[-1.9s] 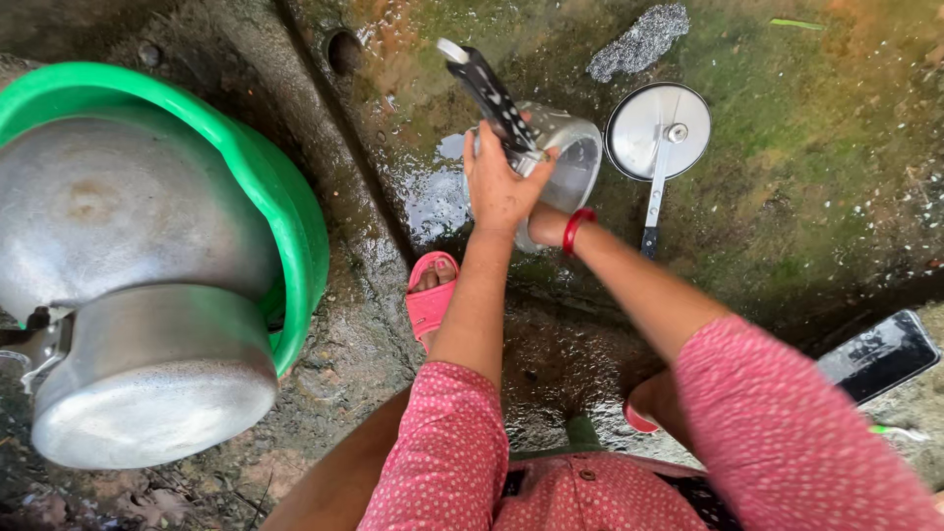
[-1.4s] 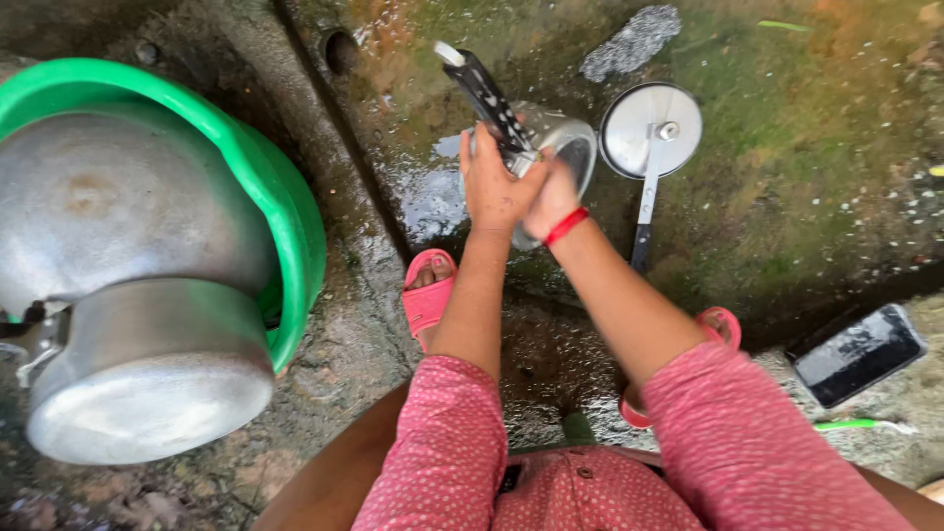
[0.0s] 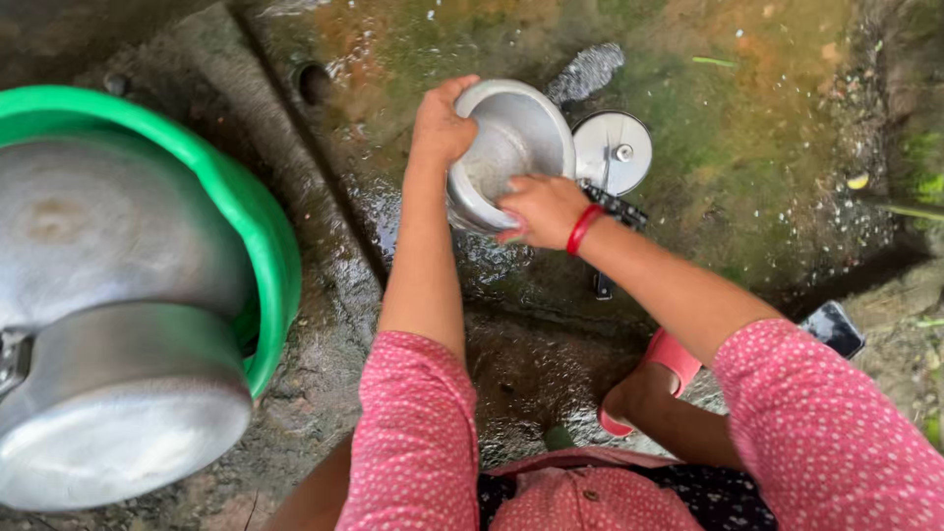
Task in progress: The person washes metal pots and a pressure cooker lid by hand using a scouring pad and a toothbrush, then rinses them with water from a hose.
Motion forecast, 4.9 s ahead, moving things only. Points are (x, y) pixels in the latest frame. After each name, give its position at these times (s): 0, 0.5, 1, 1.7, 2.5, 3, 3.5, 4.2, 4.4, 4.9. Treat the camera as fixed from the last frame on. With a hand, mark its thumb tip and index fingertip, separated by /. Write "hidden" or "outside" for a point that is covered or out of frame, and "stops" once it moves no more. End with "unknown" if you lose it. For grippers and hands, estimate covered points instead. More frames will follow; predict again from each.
small aluminium pressure cooker pot: (509, 153) (532, 152) (504, 120) stops
pressure cooker lid with black handle: (611, 155) (611, 155) (611, 155) (618, 133) (782, 362) (680, 234) (700, 268) (680, 239) (698, 251) (699, 282)
multicoloured scouring rag: hidden hidden (678, 164) (709, 192) (822, 296) (779, 378) (810, 329) (767, 306) (750, 320) (776, 329)
small metal pressure cooker whistle weight: (624, 152) (624, 152) (624, 152) (628, 95) (849, 362) (739, 196) (758, 255) (755, 241) (768, 264) (767, 307)
black rubber gasket ring: (609, 153) (609, 153) (609, 153) (617, 132) (651, 187) (679, 232) (698, 266) (682, 240) (697, 255) (698, 278)
left hand: (465, 117)/(472, 72) (507, 145)/(476, 101) (568, 170)/(580, 153) (638, 181)/(657, 161) (796, 234)/(748, 242) (600, 155)/(631, 171) (645, 204)/(660, 224) (648, 213)/(650, 193) (658, 233)/(664, 201) (628, 270)/(649, 216)
right hand: (507, 240)/(511, 208) (479, 203)/(494, 184) (720, 141)/(709, 149) (756, 175)/(731, 169) (758, 285)/(807, 267) (756, 364)/(778, 374) (813, 310)/(832, 308) (818, 306)/(809, 277) (750, 302)/(763, 297) (754, 316)/(778, 321)

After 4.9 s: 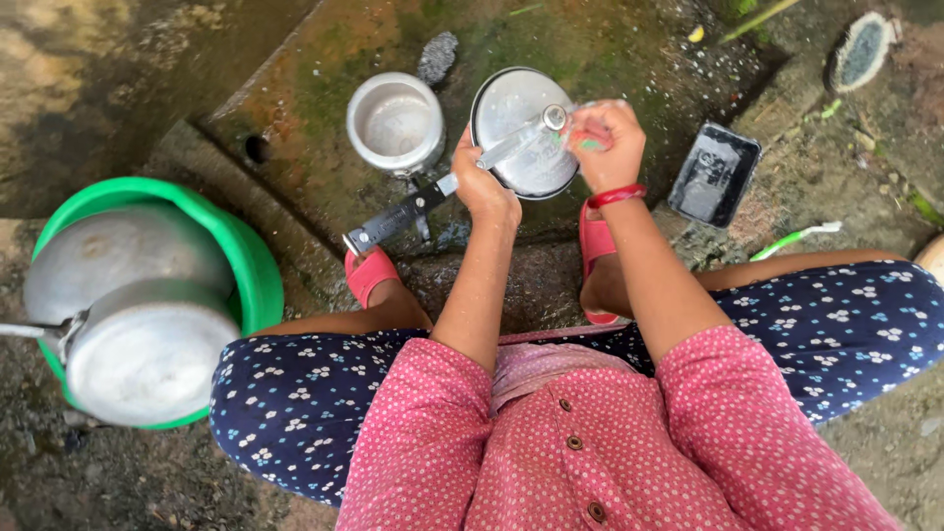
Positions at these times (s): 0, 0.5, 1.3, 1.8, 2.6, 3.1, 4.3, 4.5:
pressure cooker lid with black handle: (524, 134) (478, 130) (476, 184) (461, 186) (428, 145) (437, 131) (480, 142) (471, 143)
multicoloured scouring rag: (586, 134) (520, 174) (520, 164) (510, 161) (517, 150) (529, 171) (551, 203) (551, 198)
small metal pressure cooker whistle weight: (555, 117) (514, 104) (534, 195) (525, 193) (530, 133) (522, 122) hidden hidden
black rubber gasket ring: (524, 133) (488, 125) (498, 168) (487, 168) (476, 116) (474, 113) (505, 167) (508, 167)
left hand: (475, 149)/(478, 115) (440, 149)/(441, 121) (420, 127)/(473, 136) (406, 121)/(467, 131) (425, 146)/(446, 121) (466, 135)/(458, 121) (515, 181)/(495, 174) (516, 178)/(492, 173)
right hand: (571, 136)/(575, 125) (514, 177)/(510, 167) (513, 176)/(500, 166) (501, 166)/(489, 160) (534, 110)/(540, 100) (527, 138)/(524, 138) (527, 198)/(526, 198) (549, 194)/(555, 195)

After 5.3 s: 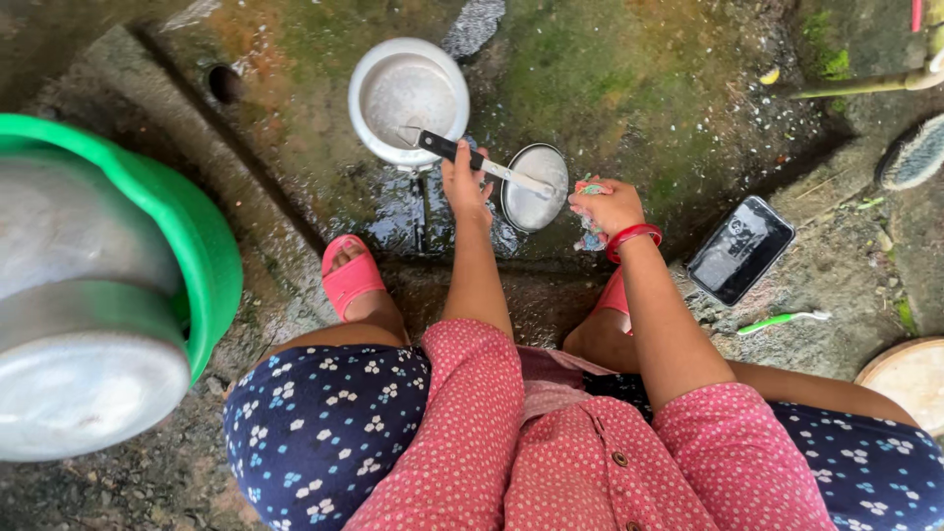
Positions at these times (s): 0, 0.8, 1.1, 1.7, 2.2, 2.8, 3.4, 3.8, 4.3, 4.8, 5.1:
pressure cooker lid with black handle: (534, 187) (447, 335) stops
multicoloured scouring rag: (590, 212) (592, 173) (521, 221) (535, 226) (572, 219) (552, 260) (550, 262) (557, 258) (553, 249) (562, 250) (574, 219)
left hand: (459, 149)/(459, 148) (518, 164)/(545, 152) (469, 174)/(527, 166) (481, 187)/(506, 157) (513, 181)/(530, 167) (521, 186)/(526, 164) (513, 186)/(541, 155) (533, 225)/(533, 160) (517, 233)/(528, 155) (541, 189)/(551, 167) (550, 212)/(551, 202)
right hand: (574, 196)/(578, 191) (620, 140)/(606, 144) (510, 234)/(524, 202) (529, 222)/(535, 213) (554, 223)/(580, 192) (539, 258)/(552, 250) (531, 260)/(540, 242) (545, 244)/(555, 230) (542, 239)/(551, 226) (548, 244)/(566, 234) (584, 202)/(591, 200)

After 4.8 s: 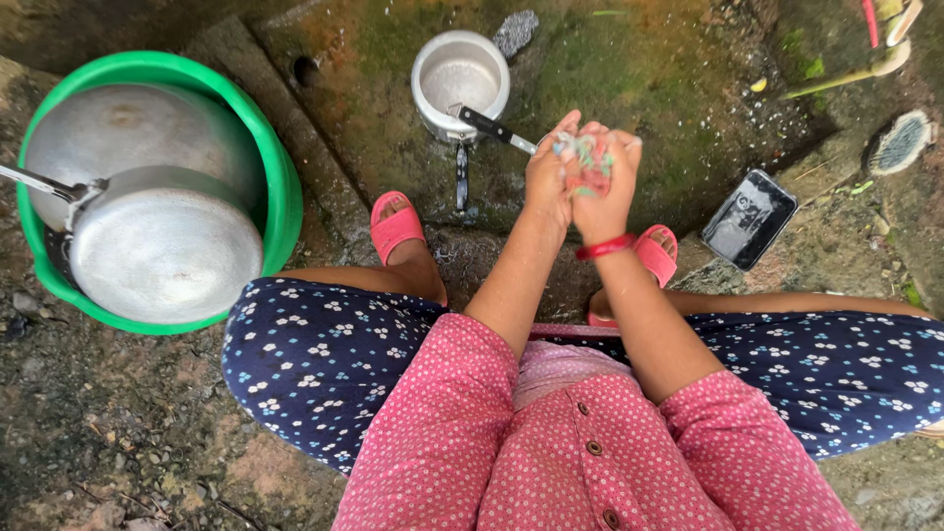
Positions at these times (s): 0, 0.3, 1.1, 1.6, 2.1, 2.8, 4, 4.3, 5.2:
pressure cooker lid with black handle: (519, 142) (519, 142) (519, 142) (553, 44) outside (614, 20) (708, 168) (698, 141) hidden
multicoloured scouring rag: (586, 162) (592, 185) (592, 208) (587, 188) (568, 151) (572, 148) (624, 132) (571, 176) (632, 111)
small metal pressure cooker whistle weight: hidden hidden (514, 210) hidden hidden (524, 165) hidden hidden hidden
black rubber gasket ring: hidden (556, 156) (556, 156) (556, 155) (566, 145) (581, 132) (577, 138) (579, 120) (586, 162)
left hand: (567, 138)/(575, 122) (571, 182)/(573, 177) (519, 214)/(519, 195) (489, 132)/(507, 142) (529, 91)/(547, 75) (532, 138)/(539, 126) (523, 131)/(535, 100) (514, 130)/(532, 98) (527, 129)/(558, 123)
right hand: (573, 157)/(589, 147) (601, 169)/(607, 169) (600, 192)/(589, 194) (617, 163)/(594, 168) (565, 142)/(565, 133) (567, 154)/(568, 135) (623, 114)/(641, 108) (564, 177)/(571, 157) (642, 90)/(640, 81)

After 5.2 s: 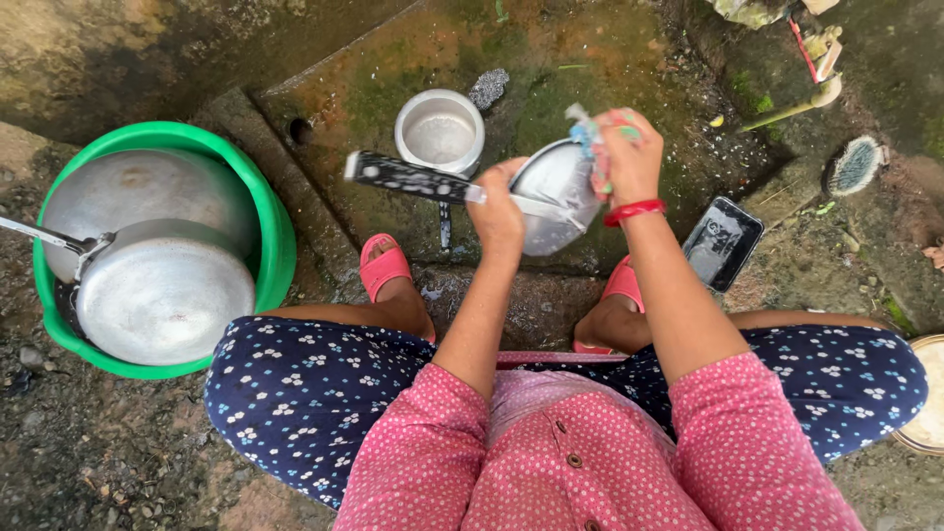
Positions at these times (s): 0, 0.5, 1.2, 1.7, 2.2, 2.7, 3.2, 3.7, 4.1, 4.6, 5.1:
pressure cooker lid with black handle: (553, 198) (535, 192) (526, 205) (529, 192) (544, 194) (548, 177) (525, 186) (561, 192) (563, 179) (568, 165) (563, 162)
multicoloured scouring rag: (597, 148) (564, 175) (536, 168) (542, 163) (557, 171) (541, 215) (573, 217) (621, 172) (600, 177) (602, 176) (610, 180)
black rubber gasket ring: (553, 196) hidden hidden hidden hidden hidden hidden (561, 190) (565, 176) (568, 162) (563, 159)
left hand: (499, 169)/(529, 162) (442, 170)/(478, 165) (437, 146)/(479, 168) (433, 142)/(469, 172) (458, 138)/(506, 161) (463, 147)/(506, 162) (485, 130)/(499, 130) (550, 172)/(548, 166) (555, 174)/(556, 153) (554, 173)/(555, 153) (529, 183)/(535, 159)
right hand: (604, 128)/(601, 120) (565, 145)/(568, 139) (539, 163)/(541, 138) (540, 147)/(537, 123) (553, 159)/(553, 139) (540, 209)/(538, 187) (555, 232)/(560, 201) (614, 175)/(612, 156) (588, 191)/(591, 153) (584, 182)/(599, 150) (599, 177)/(605, 153)

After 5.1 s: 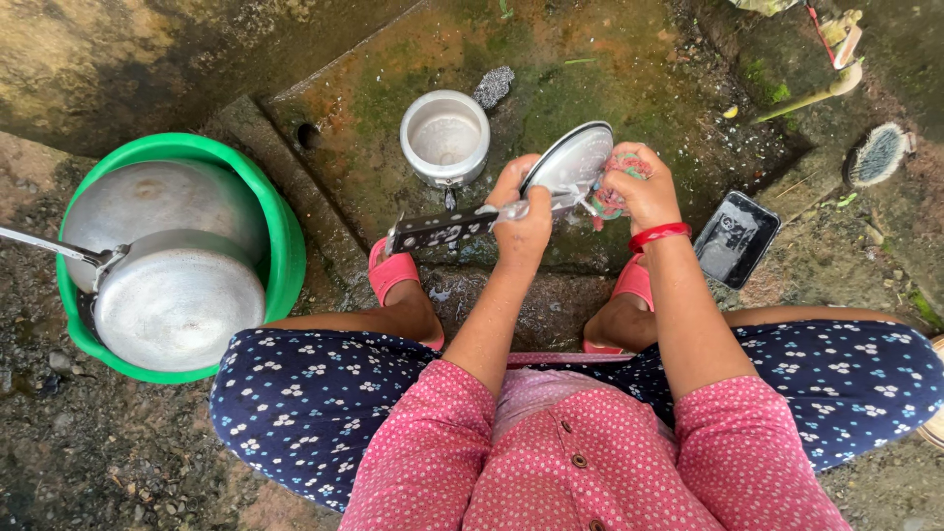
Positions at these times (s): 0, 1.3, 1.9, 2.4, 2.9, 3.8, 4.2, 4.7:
pressure cooker lid with black handle: (568, 167) (553, 144) (511, 155) (508, 139) (522, 157) (547, 153) (507, 161) (522, 217)
multicoloured scouring rag: (618, 183) (575, 221) (579, 245) (603, 202) (570, 134) (592, 172) (568, 194) (510, 165)
black rubber gasket ring: (568, 164) (553, 144) (552, 176) (508, 157) (509, 182) (531, 183) (502, 180) (500, 177)
left hand: (535, 188)/(540, 164) (526, 181)/(516, 161) (497, 166)/(488, 160) (489, 151)/(483, 142) (520, 169)/(516, 154) (499, 170)/(500, 153) (463, 161)/(463, 151) (508, 170)/(503, 159)
right hand: (607, 179)/(612, 155) (573, 184)/(576, 183) (584, 230)/(594, 233) (631, 175)/(638, 162) (557, 110)/(564, 106) (614, 119)/(608, 121) (588, 163)/(573, 171) (514, 174)/(491, 146)

